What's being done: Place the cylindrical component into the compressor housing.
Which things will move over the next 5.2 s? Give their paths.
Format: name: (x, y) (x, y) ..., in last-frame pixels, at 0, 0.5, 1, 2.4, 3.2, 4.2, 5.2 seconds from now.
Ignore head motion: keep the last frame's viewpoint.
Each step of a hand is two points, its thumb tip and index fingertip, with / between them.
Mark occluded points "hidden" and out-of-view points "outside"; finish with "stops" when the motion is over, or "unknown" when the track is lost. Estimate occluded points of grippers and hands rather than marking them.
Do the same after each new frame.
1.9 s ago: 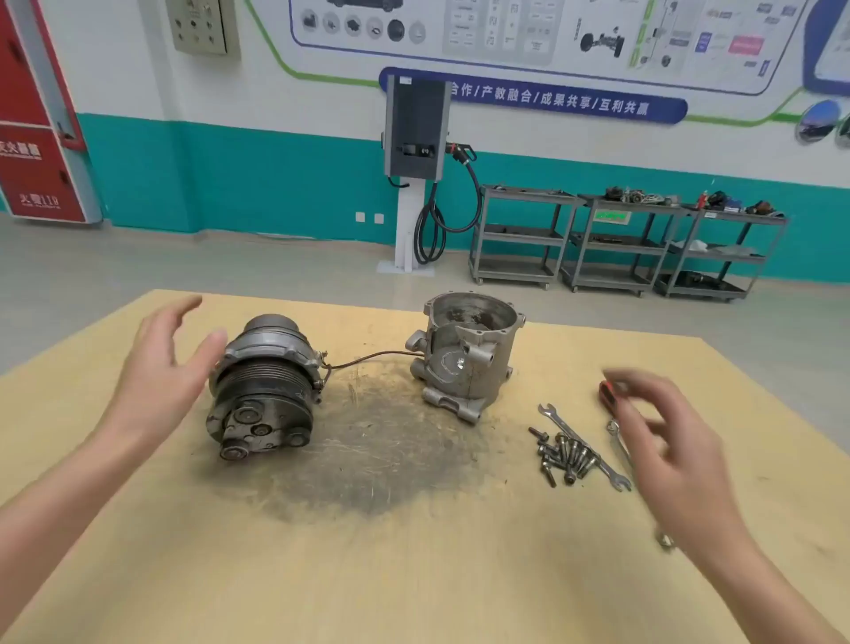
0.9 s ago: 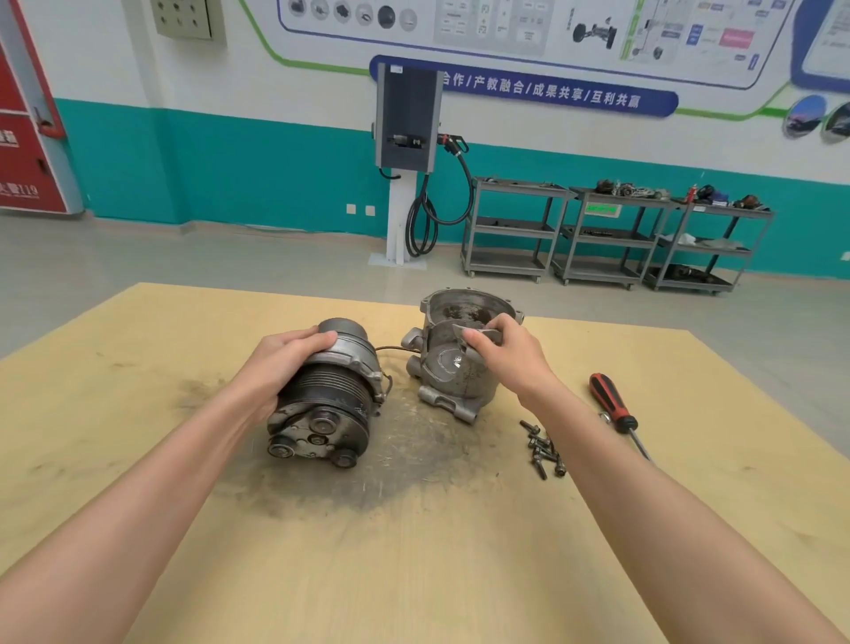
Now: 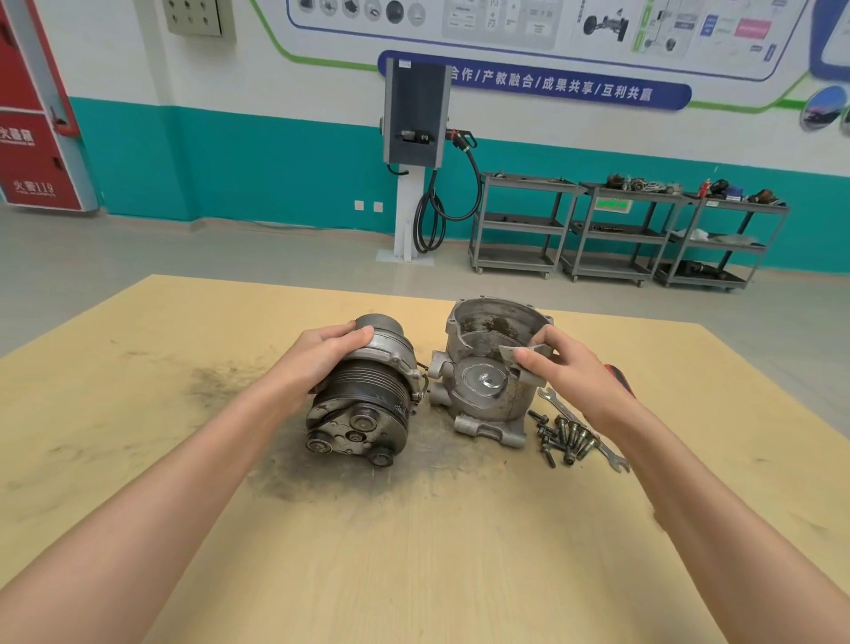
compressor top assembly with black pulley: (365, 398) (365, 398) (364, 399) (343, 411) (317, 411) (309, 409) (319, 386)
grey flanged cylindrical component: (380, 325) (379, 324) (378, 326) (401, 355) (389, 391) (403, 393) (522, 340)
left hand: (375, 326)/(363, 317) (374, 325)/(357, 316) (395, 380)/(341, 327) (399, 372)/(370, 327) (365, 395)/(359, 324) (359, 400)/(365, 324) (527, 381)/(480, 291)
right hand: (511, 347)/(526, 359) (422, 412)/(439, 334) (395, 395)/(410, 379) (486, 390)/(450, 404) (394, 414)/(363, 313) (420, 404)/(379, 323) (528, 346)/(517, 316)

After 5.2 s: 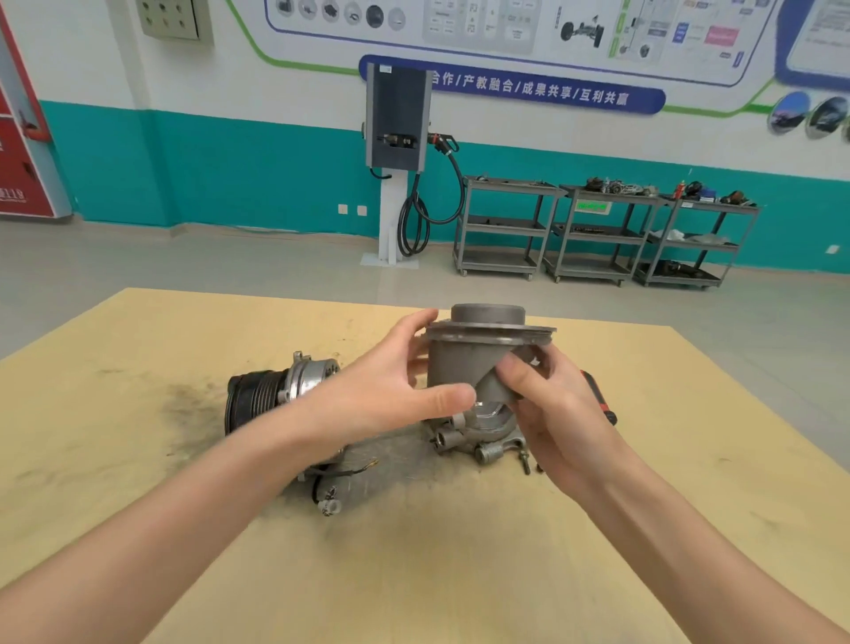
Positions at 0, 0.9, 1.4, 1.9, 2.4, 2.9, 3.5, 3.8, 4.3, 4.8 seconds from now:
grey cast metal compressor housing: (483, 422) (483, 422) (483, 422) (483, 422) (484, 392) (487, 398) stops
grey flanged cylindrical component: (486, 356) (537, 345) (527, 334) (518, 296) (482, 336) (474, 350) (481, 354) (481, 355) (478, 363) (480, 363)
left hand: (479, 404)/(447, 309) (528, 343)/(564, 347) (511, 333)/(571, 350) (476, 304)/(513, 336) (493, 372)/(427, 309) stops
right hand: (489, 364)/(482, 333) (534, 283)/(486, 275) (556, 294)/(492, 279) (527, 255)/(523, 216) (468, 301)/(503, 262) (454, 321)/(485, 292) (461, 317)/(486, 287) (460, 316)/(483, 289) (455, 337)/(479, 312) (454, 339)/(474, 314)

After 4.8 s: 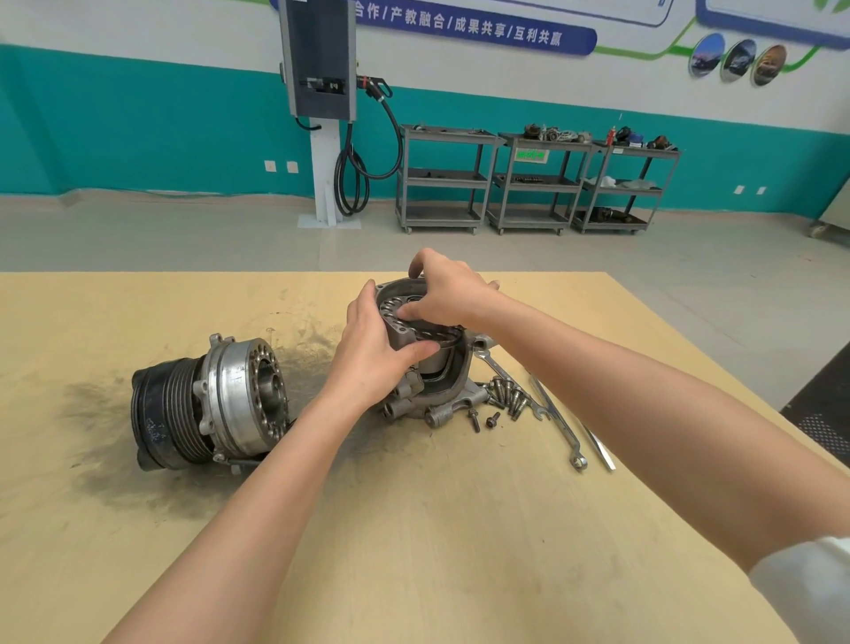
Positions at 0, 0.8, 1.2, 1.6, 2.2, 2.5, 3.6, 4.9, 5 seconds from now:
grey cast metal compressor housing: (433, 368) (431, 370) (433, 369) (430, 364) (422, 359) (415, 377) (416, 394) stops
grey flanged cylindrical component: (422, 328) (417, 334) (420, 331) (420, 316) (447, 294) (432, 308) (416, 344) (425, 332) (425, 335)
left hand: (436, 340)/(368, 274) (436, 342)/(367, 275) (436, 341)/(369, 275) (442, 339)/(371, 265) (382, 308)/(402, 289) (370, 315)/(367, 290) (363, 310)/(347, 300) stops
right hand: (393, 305)/(413, 276) (416, 312)/(417, 285) (415, 314)/(419, 284) (411, 299)/(415, 262) (442, 261)/(453, 227) (429, 276)/(429, 232) (416, 350)/(387, 283) (445, 330)/(389, 269) (444, 332)/(387, 275)

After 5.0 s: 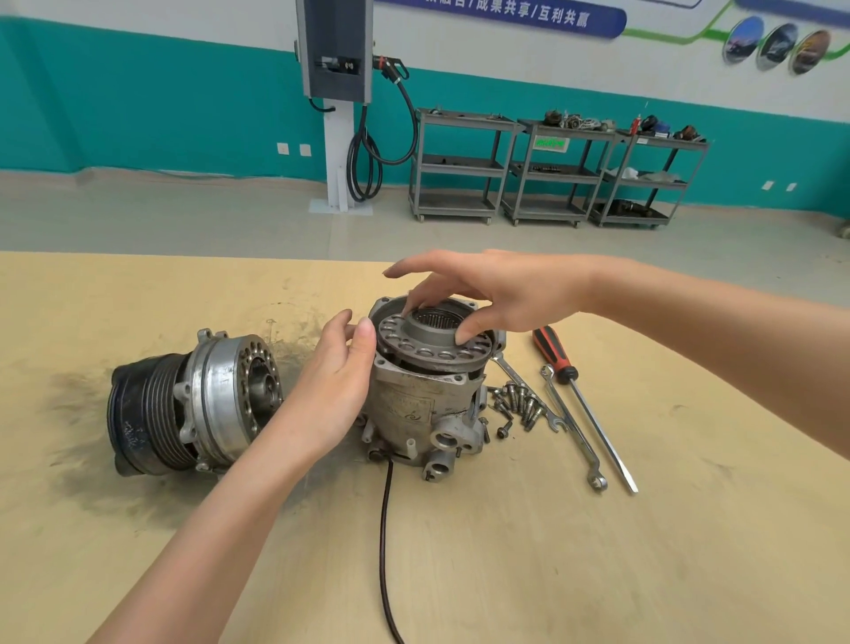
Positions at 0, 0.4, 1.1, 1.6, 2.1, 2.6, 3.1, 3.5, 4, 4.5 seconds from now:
grey flanged cylindrical component: (434, 337) (434, 340) (433, 337) (431, 339) (414, 360) (421, 330) (404, 355) (410, 357) stops
left hand: (364, 314)/(349, 295) (364, 313)/(349, 294) (364, 312)/(353, 294) (411, 361)/(352, 293) (390, 395)/(331, 301) (321, 436)/(286, 322) (355, 389)/(326, 313) (358, 392)/(329, 315) (348, 408)/(325, 318) (324, 406)/(307, 309)
right hand: (456, 335)/(395, 269) (464, 332)/(384, 278) (450, 345)/(390, 256) (446, 345)/(391, 271) (398, 368)/(378, 275) (412, 328)/(395, 213) (403, 358)/(379, 280) (416, 362)/(399, 309) (411, 387)/(395, 312) (477, 307)/(463, 264)

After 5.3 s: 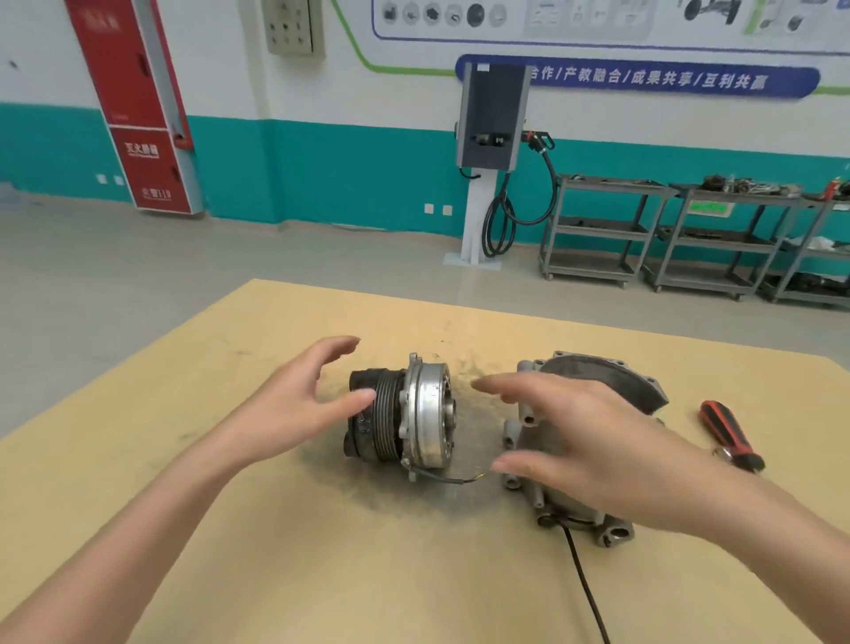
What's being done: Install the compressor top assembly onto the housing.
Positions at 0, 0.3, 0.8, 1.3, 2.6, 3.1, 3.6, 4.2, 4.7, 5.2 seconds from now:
compressor top assembly with black pulley: (400, 417) (395, 415) (392, 415) (396, 417) (386, 414) (389, 427) (415, 440) (418, 441) (415, 443) (418, 436)
left hand: (372, 393)/(362, 341) (379, 459)/(363, 354) (374, 472)/(366, 357) (373, 471)/(367, 368) (361, 455)/(371, 363) (381, 448)/(400, 373) (435, 452)/(444, 356) (417, 485)/(408, 382) (424, 483)/(409, 387) (431, 478)/(411, 392)
right hand: (484, 469)/(459, 376) (403, 442)/(402, 326) (417, 449)/(415, 337) (415, 444)/(418, 344) (409, 445)/(418, 336) (375, 471)/(405, 353) (555, 464)/(565, 301) (385, 453)/(444, 339) (373, 435)/(417, 354) (384, 448)/(449, 349)

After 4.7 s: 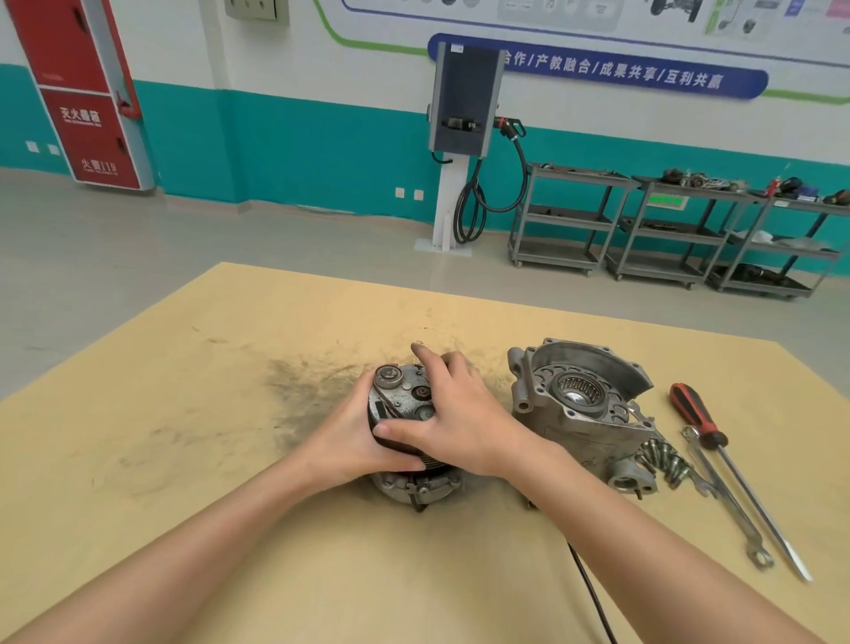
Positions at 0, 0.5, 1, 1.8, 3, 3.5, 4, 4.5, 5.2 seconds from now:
compressor top assembly with black pulley: (412, 432) (415, 425) (403, 419) (603, 277) (615, 337) (611, 341) (611, 342) (608, 345) (616, 342)
left hand: (423, 472)/(403, 375) (430, 466)/(405, 380) (416, 450)/(389, 378) (651, 269)/(610, 216) (636, 353)/(610, 301) (624, 359)/(609, 299) (613, 296)/(581, 273) (593, 280)/(567, 271) (619, 290)/(598, 296)
right hand: (371, 425)/(411, 342) (383, 438)/(445, 336) (387, 403)/(428, 330) (618, 184)/(670, 116) (610, 302)/(655, 238) (609, 303)/(657, 251) (603, 301)/(656, 257) (599, 306)/(652, 254) (629, 314)/(669, 265)

